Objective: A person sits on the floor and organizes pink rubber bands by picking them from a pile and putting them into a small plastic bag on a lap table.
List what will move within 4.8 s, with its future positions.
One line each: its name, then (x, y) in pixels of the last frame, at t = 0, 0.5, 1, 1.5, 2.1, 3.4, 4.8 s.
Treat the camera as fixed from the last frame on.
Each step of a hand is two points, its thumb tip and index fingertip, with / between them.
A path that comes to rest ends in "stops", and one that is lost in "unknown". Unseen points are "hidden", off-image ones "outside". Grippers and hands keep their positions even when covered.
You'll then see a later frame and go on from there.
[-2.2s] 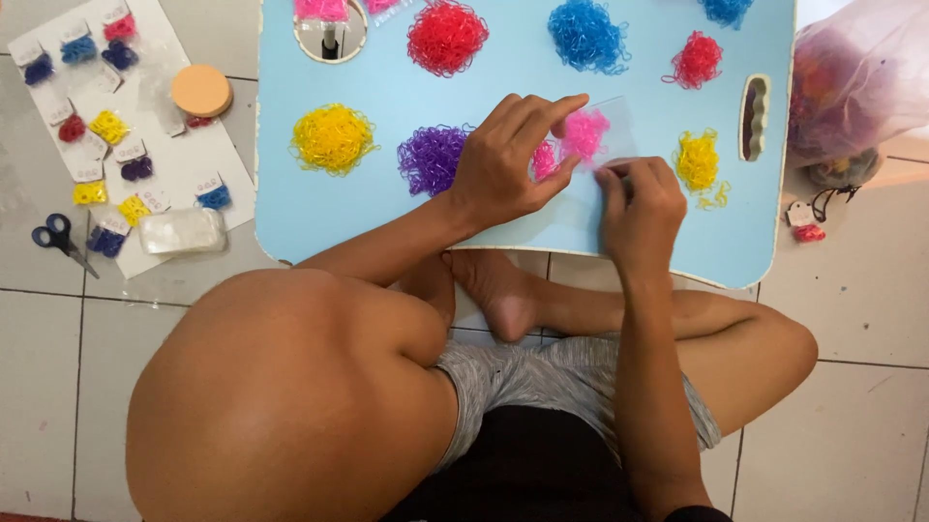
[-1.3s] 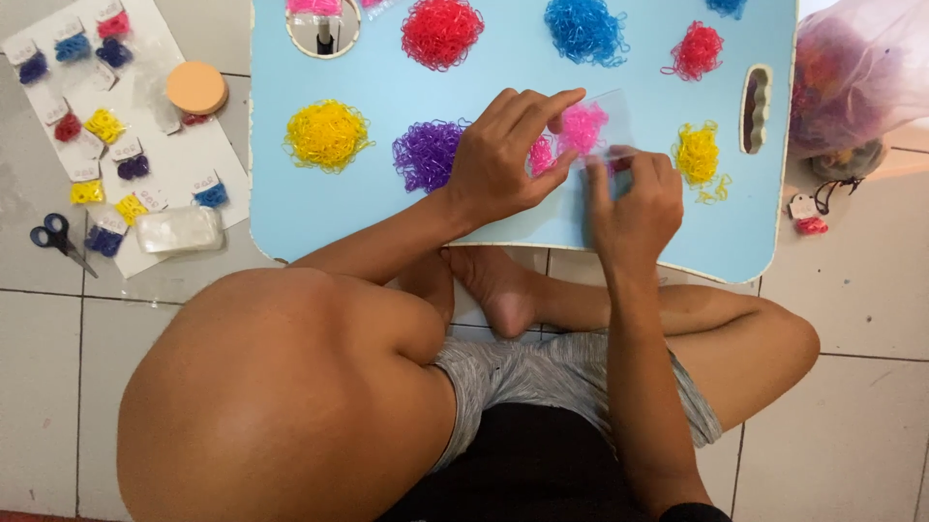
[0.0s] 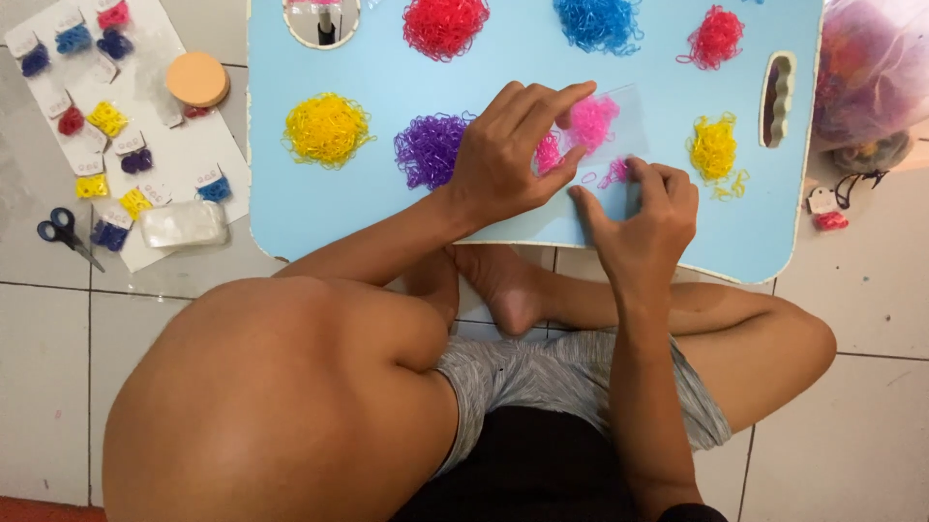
small clear plastic bag: (589, 133) (592, 135) (593, 148) (597, 180) (597, 182) (605, 168) (592, 198)
pinch of pink rubber bands: (617, 171) (614, 178) (608, 177) (660, 177) (652, 186) (658, 177) (609, 189)
left hand: (574, 144)/(588, 87) (576, 144)/(591, 88) (584, 157)/(601, 102) (581, 179)/(605, 137) (592, 201)/(606, 144) (586, 175)/(608, 162) (576, 208)/(617, 175)
right hand: (577, 194)/(629, 161) (593, 202)/(634, 165) (612, 181)/(617, 180) (661, 180)/(676, 182) (654, 187)/(665, 190) (658, 172)/(665, 175) (626, 199)/(633, 176)

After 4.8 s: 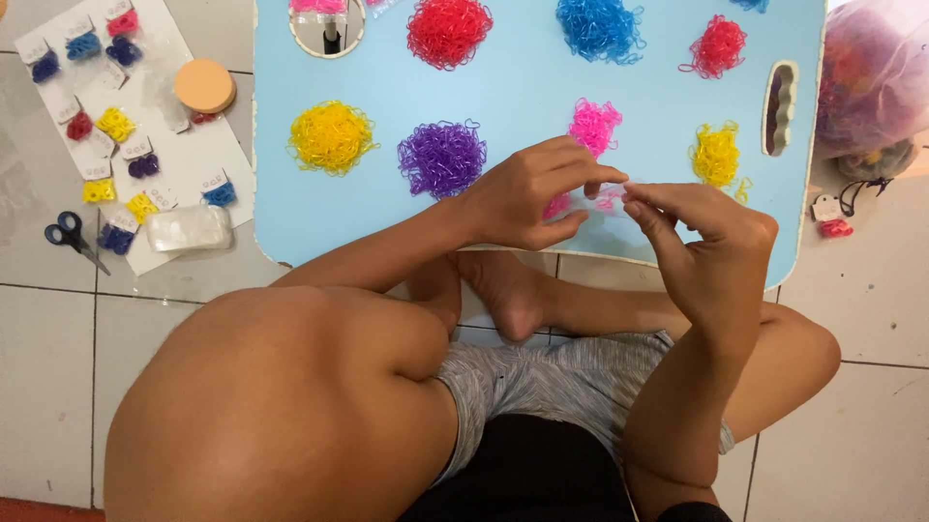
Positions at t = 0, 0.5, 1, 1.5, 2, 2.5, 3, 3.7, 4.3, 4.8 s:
small clear plastic bag: (595, 203) (602, 195) (632, 208) (630, 206) (625, 215) (610, 221) (621, 199) (621, 166) (583, 94) (596, 102)
left hand: (579, 212)/(620, 180) (593, 198)/(623, 133) (596, 216)/(623, 172) (594, 208)/(617, 193) (596, 225)/(619, 206) (599, 227)/(618, 222) (599, 194)/(611, 187) (587, 172)/(595, 161) (566, 120)/(570, 85) (576, 140)/(573, 88)
right hand: (629, 204)/(637, 181) (621, 220)/(630, 220) (630, 242)/(631, 217) (636, 226)/(622, 205) (629, 226)/(609, 197) (630, 222)/(586, 206) (643, 218)/(613, 212) (651, 185)/(676, 182) (615, 170)/(638, 109) (627, 148)/(632, 139)

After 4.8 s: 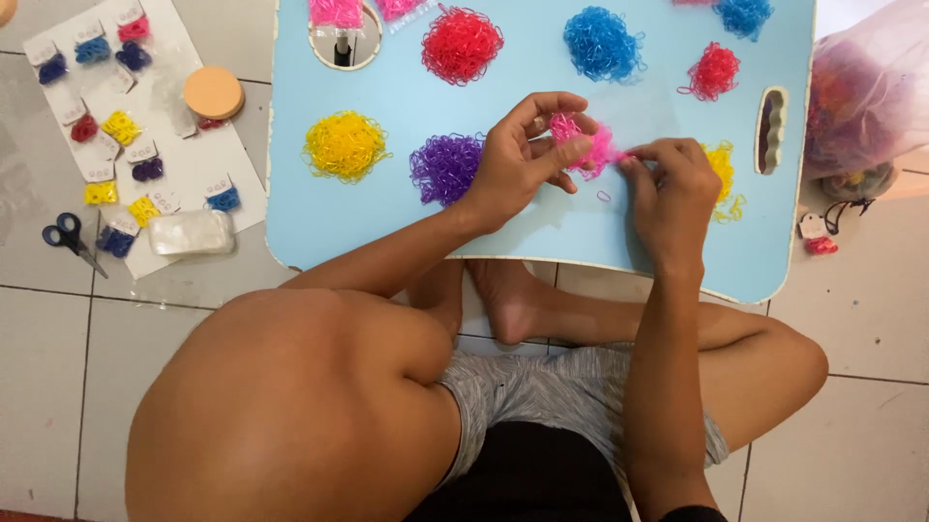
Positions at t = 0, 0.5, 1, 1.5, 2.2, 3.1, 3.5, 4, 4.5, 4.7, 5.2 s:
small clear plastic bag: (604, 119) (610, 148) (617, 160) (618, 169) (630, 176) (622, 196) (621, 199) (634, 194) (624, 122) stops
pinch of pink rubber bands: (617, 157) (654, 167) (685, 160) (665, 170) hidden hidden hidden hidden hidden hidden hidden
left hand: (584, 154)/(581, 105) (591, 195)/(601, 114) (596, 204)/(611, 134) (597, 215)/(618, 145) (596, 182)/(613, 134) (601, 199)/(628, 172) (603, 202)/(632, 176) (602, 197)/(624, 179) (574, 135)/(592, 101) (574, 136)/(590, 102) (578, 142)/(593, 108)
right hand: (628, 164)/(634, 155) (660, 174)/(667, 164) (691, 161)/(701, 153) (672, 171)/(681, 151) (668, 178)/(654, 175) (646, 222)/(604, 199) (635, 217)/(603, 202) (660, 195)/(624, 181) (633, 220)/(653, 178) (606, 194)/(639, 153) (619, 188)/(628, 172)

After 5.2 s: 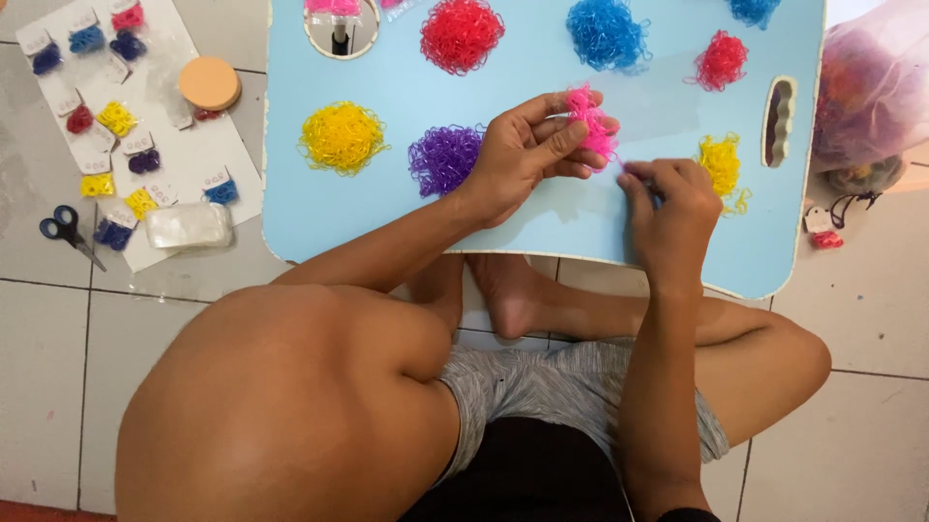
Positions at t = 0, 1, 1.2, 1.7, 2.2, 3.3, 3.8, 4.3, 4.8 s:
small clear plastic bag: (624, 119) (632, 122) (633, 128) (641, 142) (636, 154) (641, 185) (614, 120) (595, 90) (597, 94)
pinch of pink rubber bands: (620, 165) (617, 174) (643, 167) (726, 144) (691, 151) hidden hidden hidden hidden
left hand: (579, 137)/(596, 102) (585, 143)/(599, 103) (587, 140)/(599, 105) (594, 165)/(608, 119) (603, 182)/(621, 134) (601, 183)/(622, 184) (576, 130)/(605, 115) (564, 114)/(591, 92) (565, 118)/(593, 96)
right hand: (622, 184)/(632, 167) (612, 182)/(621, 172) (618, 176)/(615, 179) (729, 148)/(732, 145) (703, 141)/(705, 127) (686, 181)/(646, 173) (717, 168)/(706, 144) (599, 175)/(618, 145) (627, 175)/(629, 165)

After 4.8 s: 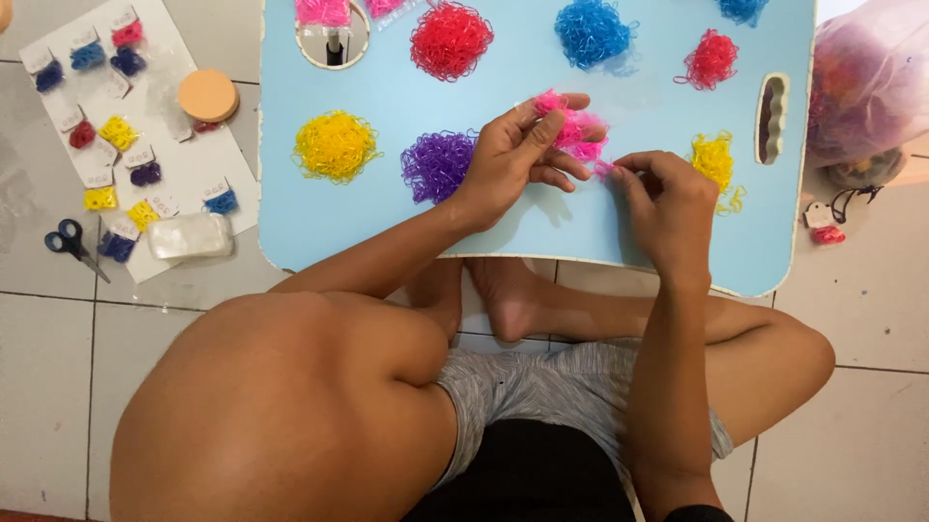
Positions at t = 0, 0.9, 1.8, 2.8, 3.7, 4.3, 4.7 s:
small clear plastic bag: (586, 99) (622, 161) (626, 191) (572, 82) (616, 136) (626, 170) (624, 187)
pinch of pink rubber bands: (608, 171) (655, 143) hidden hidden hidden hidden hidden
pinch of pink rubber bands: hidden hidden hidden (600, 172) (700, 142) hidden hidden
left hand: (556, 123)/(583, 100) (586, 170)/(612, 157) (591, 193)/(608, 202) (547, 119)/(581, 94) (580, 160)/(608, 139) (594, 186)/(627, 169) (595, 203)/(617, 199)
right hand: (621, 177)/(623, 167) (663, 145)/(673, 128) (615, 228)/(605, 183) (606, 200)/(630, 161) (703, 151)/(709, 145) (707, 159)/(675, 148) (645, 195)/(619, 180)

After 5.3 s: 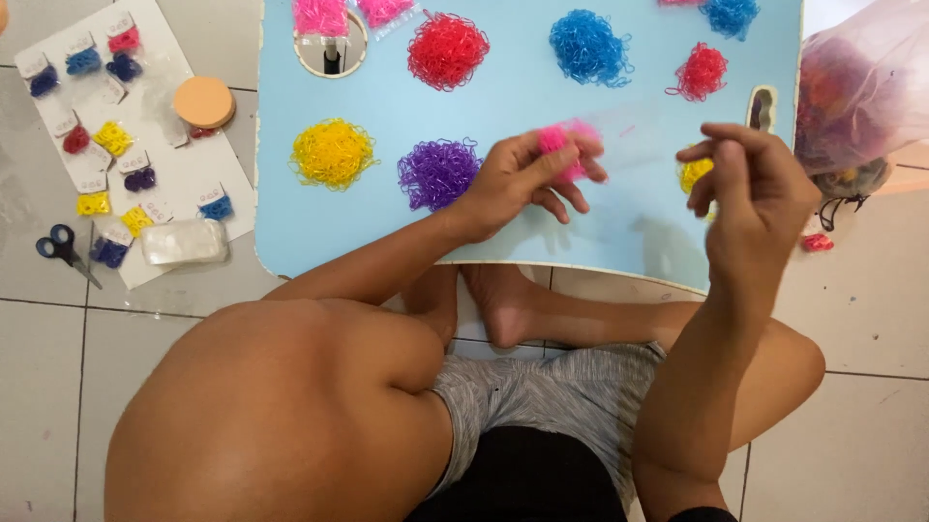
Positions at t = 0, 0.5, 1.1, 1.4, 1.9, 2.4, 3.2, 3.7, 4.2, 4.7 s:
small clear plastic bag: (595, 139) (585, 119) (589, 124) (595, 132) (610, 172) (616, 178) (581, 119) (568, 103) (584, 124) (603, 152)
pinch of pink rubber bands: hidden hidden (595, 169) (641, 152) (671, 157) hidden hidden hidden hidden hidden
pinch of pink rubber bands: hidden hidden hidden hidden hidden hidden hidden hidden (613, 165) (706, 139)
left hand: (571, 159)/(594, 152) (555, 133)/(582, 127) (558, 137)/(585, 129) (566, 154)/(592, 140) (581, 184)/(607, 173) (580, 197)/(619, 188) (548, 144)/(590, 128) (536, 132)/(576, 113) (548, 133)/(584, 125) (569, 169)/(599, 156)
right hand: (713, 154)/(698, 133) (606, 158)/(601, 150) (605, 171)/(606, 164) (645, 161)/(648, 149) (660, 167)/(675, 149) (678, 209)/(648, 186) (662, 191)/(668, 146) (591, 173)/(602, 145) (619, 163)/(619, 167) (706, 142)/(718, 138)

